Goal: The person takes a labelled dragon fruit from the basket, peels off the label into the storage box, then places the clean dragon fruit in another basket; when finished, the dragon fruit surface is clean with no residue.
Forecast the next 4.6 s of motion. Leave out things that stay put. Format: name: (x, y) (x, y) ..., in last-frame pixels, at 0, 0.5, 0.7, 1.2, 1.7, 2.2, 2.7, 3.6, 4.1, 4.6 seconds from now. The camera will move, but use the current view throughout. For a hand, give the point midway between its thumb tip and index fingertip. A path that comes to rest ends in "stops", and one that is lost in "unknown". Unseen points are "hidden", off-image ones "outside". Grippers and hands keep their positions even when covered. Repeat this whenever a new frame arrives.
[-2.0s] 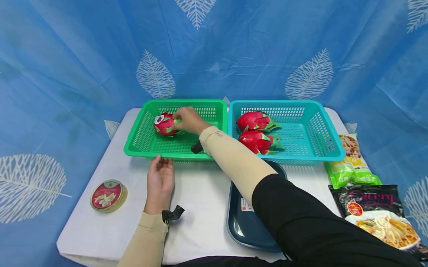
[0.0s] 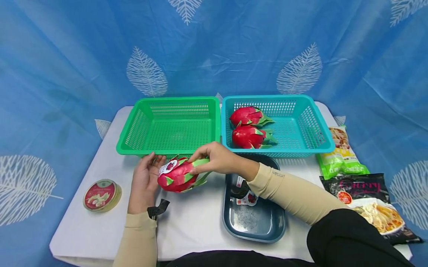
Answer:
red dragon fruit: (179, 175) (181, 183) (181, 183) (184, 179) (187, 179) (188, 180) (188, 179) (189, 177) stops
white and red fruit label: (169, 167) (170, 175) (170, 175) (178, 169) (181, 170) (184, 171) (184, 171) (196, 157) (254, 182) (242, 211)
left hand: (153, 152) (153, 152) (153, 152) (172, 158) (189, 175) stops
right hand: (191, 169) (189, 178) (190, 178) (200, 179) (202, 175) (193, 169) (192, 169) (208, 156) (264, 182) (251, 208)

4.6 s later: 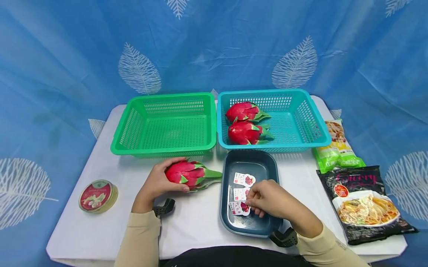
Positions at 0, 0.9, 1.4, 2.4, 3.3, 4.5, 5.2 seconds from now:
red dragon fruit: (187, 175) (186, 175) (187, 175) (183, 178) (241, 117) (285, 112) (287, 127)
left hand: (188, 173) (188, 173) (188, 173) (183, 174) (243, 112) (288, 104) (288, 119)
right hand: (249, 205) (257, 180) (292, 146) (302, 146) stops

